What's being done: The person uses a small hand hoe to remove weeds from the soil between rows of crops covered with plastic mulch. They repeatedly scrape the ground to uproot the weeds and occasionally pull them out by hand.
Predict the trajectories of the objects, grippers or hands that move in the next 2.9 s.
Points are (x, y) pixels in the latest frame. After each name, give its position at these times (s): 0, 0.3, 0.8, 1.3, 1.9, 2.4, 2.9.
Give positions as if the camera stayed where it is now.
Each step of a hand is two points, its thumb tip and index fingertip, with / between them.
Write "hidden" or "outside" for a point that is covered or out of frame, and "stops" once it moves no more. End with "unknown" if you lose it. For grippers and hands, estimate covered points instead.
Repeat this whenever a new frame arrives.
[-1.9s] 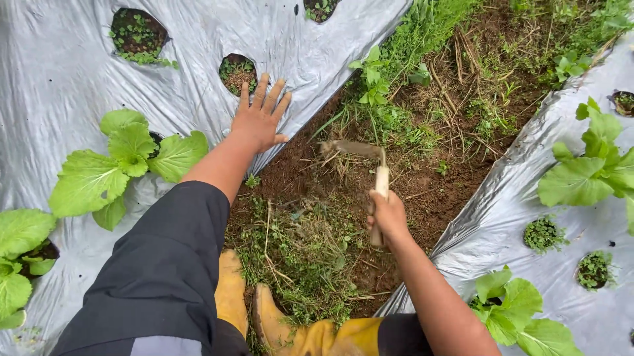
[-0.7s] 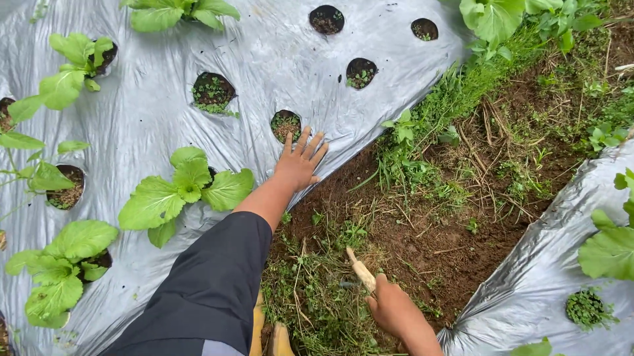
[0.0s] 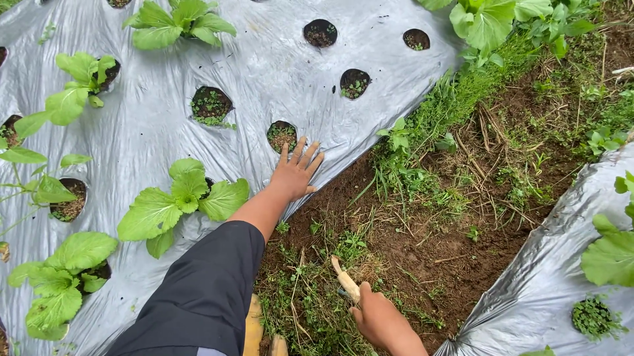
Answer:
small hand hoe with wooden handle: (345, 280) (344, 281) (345, 281) (371, 258) (410, 256) (332, 270) (369, 228)
left hand: (318, 190)/(323, 154) (318, 190)/(323, 154) (319, 190)/(323, 155) (315, 190)/(317, 155) (316, 191)/(318, 154) (316, 190)/(318, 155) (340, 209)/(336, 199)
right hand: (350, 312)/(359, 307) (345, 313)/(357, 308) (351, 305)/(361, 305) (373, 292)/(381, 280) (402, 266)/(398, 273) (345, 297)/(349, 290) (370, 260)/(374, 260)

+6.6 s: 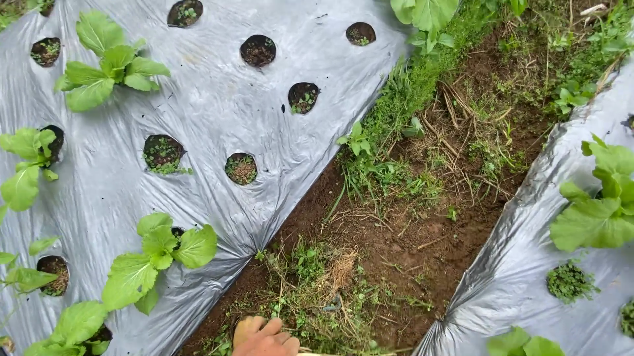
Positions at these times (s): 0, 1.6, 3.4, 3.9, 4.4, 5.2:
small hand hoe with wooden handle: hidden hidden outside (463, 55) (505, 57) (601, 59)

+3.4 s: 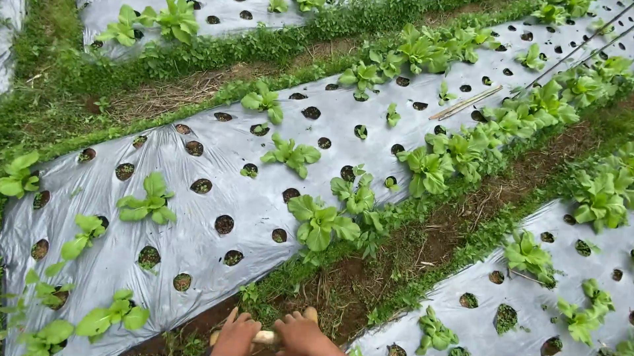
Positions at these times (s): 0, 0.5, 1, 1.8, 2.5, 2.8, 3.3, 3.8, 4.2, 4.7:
small hand hoe with wooden handle: (263, 337) (290, 292) (295, 306) (305, 333) (298, 319) (299, 318) (291, 319) (275, 310) (274, 306) (257, 305)
broad-leaved weed plant: (249, 294) (249, 294) (249, 294) (249, 294) (249, 294) (249, 294) (243, 295) (244, 307) stops
left hand: (256, 342)/(255, 335) (259, 306)/(256, 298) (257, 328)/(254, 321) (238, 327)/(234, 320) (263, 307)/(251, 297) (252, 293)/(234, 302) (248, 287)/(251, 295) (247, 301)/(251, 303) (251, 308)/(253, 310) (252, 311)/(250, 311)
right hand: (274, 345)/(277, 325) (288, 305)/(291, 304) unknown

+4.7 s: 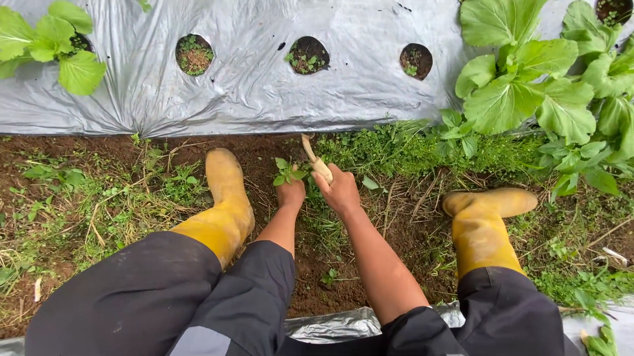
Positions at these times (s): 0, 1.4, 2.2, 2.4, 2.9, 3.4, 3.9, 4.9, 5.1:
small hand hoe with wooden handle: (320, 166) (353, 215) (349, 207) (350, 208) (359, 212) (366, 198) (350, 200) (340, 196) (350, 217)
broad-leaved weed plant: (288, 173) (316, 207) (315, 206) (318, 207) (356, 201) hidden hidden hidden hidden
left hand: (296, 179)/(293, 179) (320, 214)/(313, 223) (320, 213)/(306, 213) (325, 215)/(311, 214) (327, 174)/(300, 170) (306, 179)/(282, 179) (303, 187)/(297, 184) (299, 215)/(295, 213) (302, 223)/(294, 221)
right hand: (315, 178)/(327, 183) (350, 222)/(352, 228) (344, 215)/(343, 227) (345, 216)/(344, 229) (357, 218)/(355, 226) (354, 202)/(360, 212) (338, 204)/(345, 215) (330, 205)/(337, 213) (343, 224)/(350, 234)

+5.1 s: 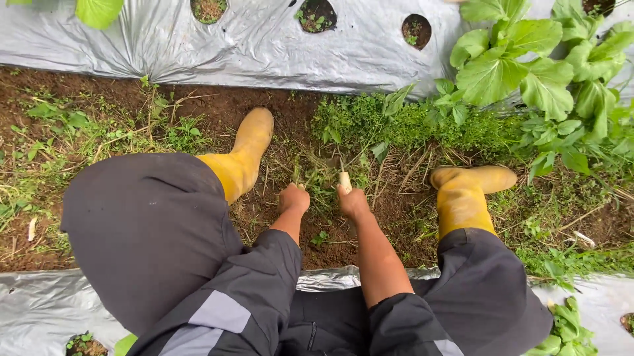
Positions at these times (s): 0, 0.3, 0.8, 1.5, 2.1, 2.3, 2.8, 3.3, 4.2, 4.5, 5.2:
small hand hoe with wooden handle: (344, 180) (343, 202) (405, 191) (315, 234) (354, 166) (344, 148) (321, 171) (322, 209) (320, 176) (323, 201) (314, 158)
left hand: (299, 181)/(290, 181) (306, 186)/(295, 179) (326, 200)/(320, 197) (320, 186)/(313, 187) (302, 195)/(284, 188) (307, 195)/(288, 189) (297, 188)/(279, 187) (299, 194)/(286, 194) (302, 204)/(299, 216) (305, 198)/(299, 207) (312, 209)/(300, 209)
right hand: (337, 186)/(343, 197) (341, 212)/(352, 217) (393, 186)/(389, 197) (319, 243)/(333, 251) (344, 178)/(346, 183) (338, 158)/(339, 167) (312, 179)/(321, 186) (319, 220)/(332, 222) (314, 191)/(325, 194) (325, 212)/(332, 210) (308, 167)/(316, 172)

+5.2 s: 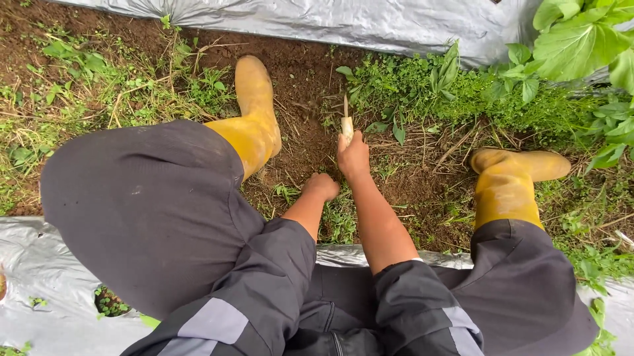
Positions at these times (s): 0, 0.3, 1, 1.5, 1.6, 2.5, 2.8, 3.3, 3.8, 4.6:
small hand hoe with wooden handle: (347, 127) (353, 144) (437, 211) (462, 199) (459, 199) (483, 191) (463, 210) (468, 205) outside (447, 145)
left hand: (338, 182)/(324, 180) (333, 166)/(323, 166) (428, 153)/(431, 169) (431, 173)/(432, 156) (431, 169)/(432, 159) (426, 188)/(426, 174) (439, 170)/(441, 164) (423, 178)/(423, 167) (421, 145)/(414, 139) (393, 20)/outside
right hand: (340, 136)/(348, 143) (346, 156)/(356, 159) (455, 244)/(462, 240) (478, 238)/(484, 234) (474, 236)/(480, 232) (500, 237)/(506, 231) (479, 243)/(486, 240) (490, 246)/(495, 242) (609, 207)/(585, 209) (450, 145)/(432, 143)

